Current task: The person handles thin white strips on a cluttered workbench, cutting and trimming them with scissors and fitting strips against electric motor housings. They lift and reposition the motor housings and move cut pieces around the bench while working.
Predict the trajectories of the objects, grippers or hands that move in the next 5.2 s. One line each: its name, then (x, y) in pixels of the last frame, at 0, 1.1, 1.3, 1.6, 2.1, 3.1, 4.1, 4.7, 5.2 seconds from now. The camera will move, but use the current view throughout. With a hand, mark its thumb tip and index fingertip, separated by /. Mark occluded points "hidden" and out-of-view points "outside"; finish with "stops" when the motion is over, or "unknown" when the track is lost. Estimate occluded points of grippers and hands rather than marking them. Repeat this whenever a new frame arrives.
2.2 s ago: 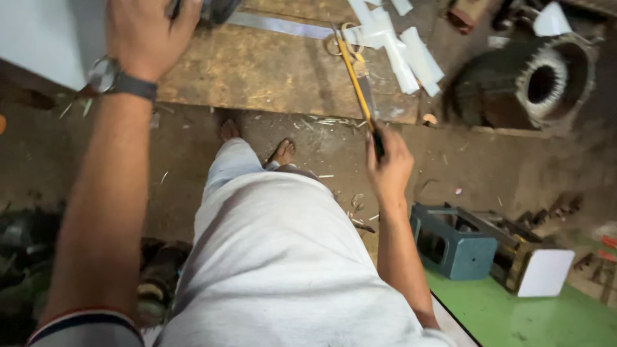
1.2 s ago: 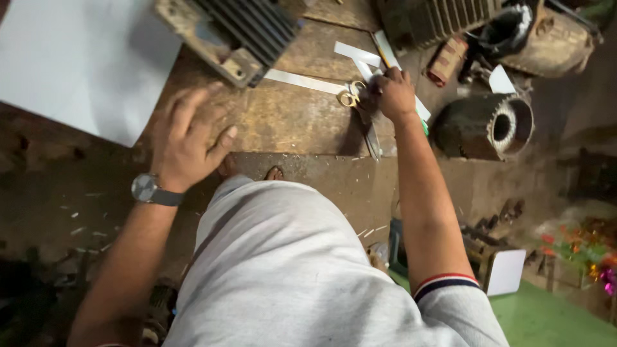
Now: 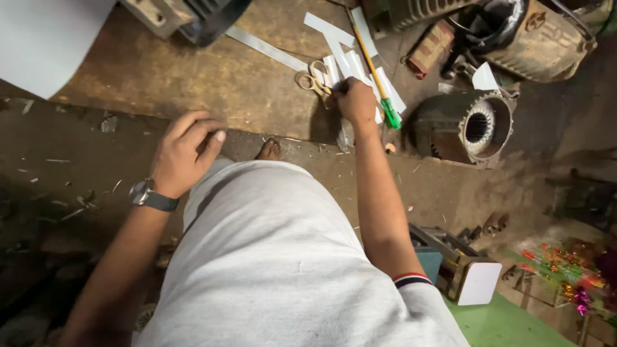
thin white insulation strip: (334, 73) (314, 153) (305, 156) (291, 161) (287, 123) (256, 135) (259, 127) (269, 151) (264, 84)
left hand: (224, 135)/(221, 124) (312, 144)/(308, 130) (306, 135)/(305, 126) (293, 133)/(295, 128) (278, 125)/(276, 114) (250, 142)/(254, 119) (255, 126)/(256, 116) (274, 138)/(271, 127) (289, 108)/(290, 105)
right hand: (335, 90)/(343, 83) (332, 139)/(335, 131) (325, 149)/(328, 140) (310, 155)/(317, 145) (295, 129)/(301, 123) (279, 123)/(283, 114) (267, 143)/(265, 132) (283, 142)/(288, 139) (323, 105)/(339, 83)

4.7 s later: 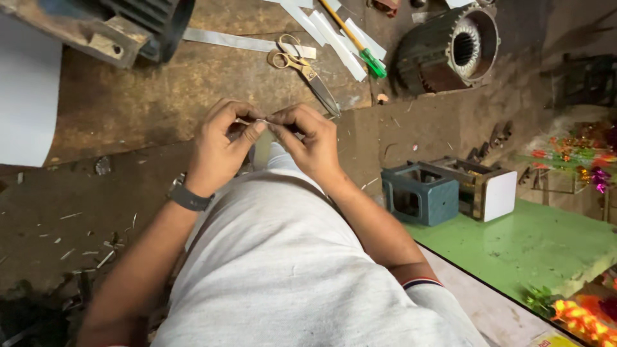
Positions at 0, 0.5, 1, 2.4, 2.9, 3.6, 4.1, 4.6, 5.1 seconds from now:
brass-handled scissors: (308, 72) (300, 63) (302, 89) (298, 74) (313, 100) (296, 85) (290, 111) (295, 76) (304, 76)
thin white insulation strip: (262, 140) (232, 72) (243, 83) (242, 90) (283, 87) (238, 76) (242, 82) (234, 83) (235, 78)
left hand: (263, 125)/(256, 115) (266, 88)/(267, 85) (268, 109)/(269, 90) (272, 102)/(277, 96) (289, 123)/(278, 107) (274, 98)/(271, 94) (259, 119)/(264, 102) (265, 108)/(271, 100) (221, 78)/(216, 61)
right hand: (273, 126)/(278, 122) (299, 74)/(308, 45) (286, 86)/(287, 77) (282, 69)/(289, 65) (283, 96)/(290, 93) (288, 88)/(297, 75) (282, 104)/(282, 94) (288, 74)/(297, 65) (236, 90)/(234, 61)

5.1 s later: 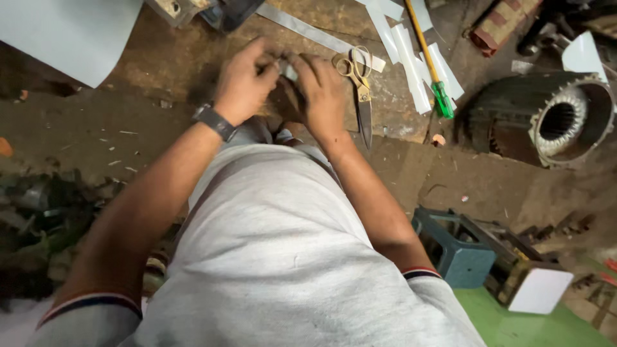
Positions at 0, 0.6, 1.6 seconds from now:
thin white insulation strip: (287, 69) (242, 8) (239, 21)
left hand: (275, 65)/(276, 47) (169, 87)/(165, 76) (129, 74)/(125, 66)
right hand: (284, 82)/(290, 53) outside (239, 26)/(252, 24)

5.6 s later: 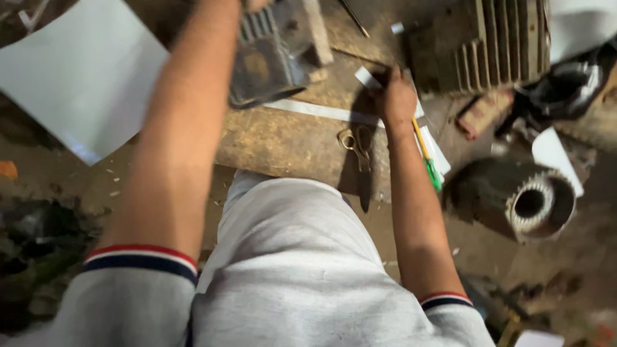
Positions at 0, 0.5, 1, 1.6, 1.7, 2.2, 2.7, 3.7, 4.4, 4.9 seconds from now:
grey finned motor housing with mounting foot: hidden (274, 62) (215, 88) stops
thin white insulation strip: (370, 81) (384, 68) (335, 152) (316, 142) (308, 146) (272, 175) (267, 189) (272, 162) (279, 158) (292, 181)
right hand: (366, 88)/(389, 58) (378, 72)/(387, 66) (349, 113)/(347, 106) (317, 153)/(321, 145) (310, 155)/(314, 149) (295, 142)/(298, 136) (290, 172)/(291, 164) (286, 162)/(292, 158) (285, 165)/(291, 161) (301, 190)/(304, 187)

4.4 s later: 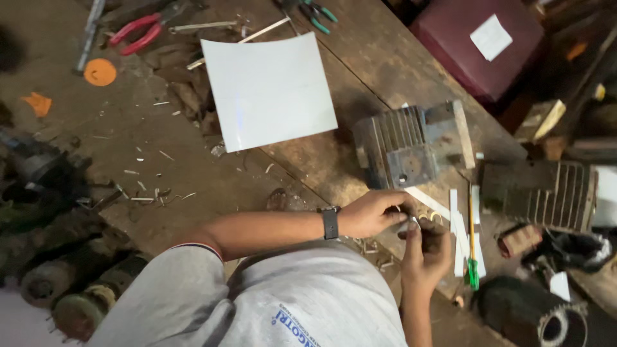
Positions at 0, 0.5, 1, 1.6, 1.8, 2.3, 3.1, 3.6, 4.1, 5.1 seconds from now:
brass-handled scissors: (431, 224) (431, 224) (424, 243) (402, 242) (398, 245) (395, 246) (424, 253) (421, 260) (407, 254) (399, 246)
thin white insulation strip: (412, 221) (402, 241) (382, 205) (384, 206) (381, 204) (384, 205) (420, 232) (428, 228) (395, 207) (399, 209)
left hand: (403, 217)/(409, 208) (401, 237)/(403, 230) (385, 230)/(388, 226) (382, 232)/(393, 226) (378, 232)/(386, 226) (380, 233)/(388, 227) (421, 235)/(418, 220) (425, 233)/(429, 228) (392, 238)/(395, 235) (391, 236)/(399, 233)
right hand: (416, 228)/(420, 226) (405, 251)/(408, 250) (419, 241)/(438, 234) (398, 237)/(406, 228) (400, 233)/(406, 225) (401, 234)/(404, 224) (416, 239)/(421, 238) (424, 242)/(425, 244) (414, 247)/(422, 246) (412, 239)/(415, 234)

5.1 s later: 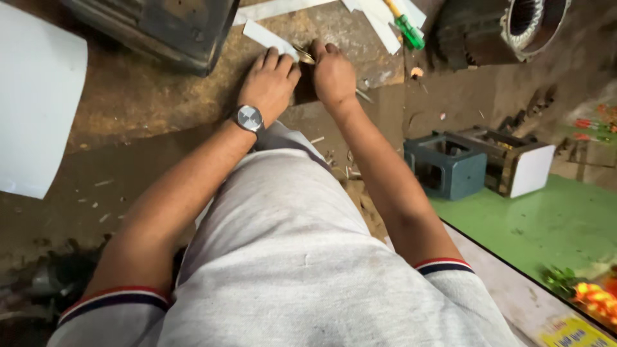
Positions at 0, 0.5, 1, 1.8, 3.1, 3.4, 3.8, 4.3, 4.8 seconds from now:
brass-handled scissors: (323, 67) (327, 41) (341, 36) stops
grey finned motor housing with mounting foot: (164, 27) (164, 27) (164, 27) (164, 27) (189, 28) (178, 21) outside outside outside
thin white insulation strip: (270, 40) (266, 45) (261, 52) hidden hidden hidden hidden hidden hidden
left hand: (290, 79)/(295, 66) (293, 49)/(300, 38) (230, 50)/(226, 35) (149, 116)/(134, 107) unknown
right hand: (317, 56)/(315, 48) (319, 48)/(334, 19) (257, 65)/(266, 35) (217, 26)/(229, 3) (216, 31)/(217, 16) (225, 26)/(225, 13) outside outside outside

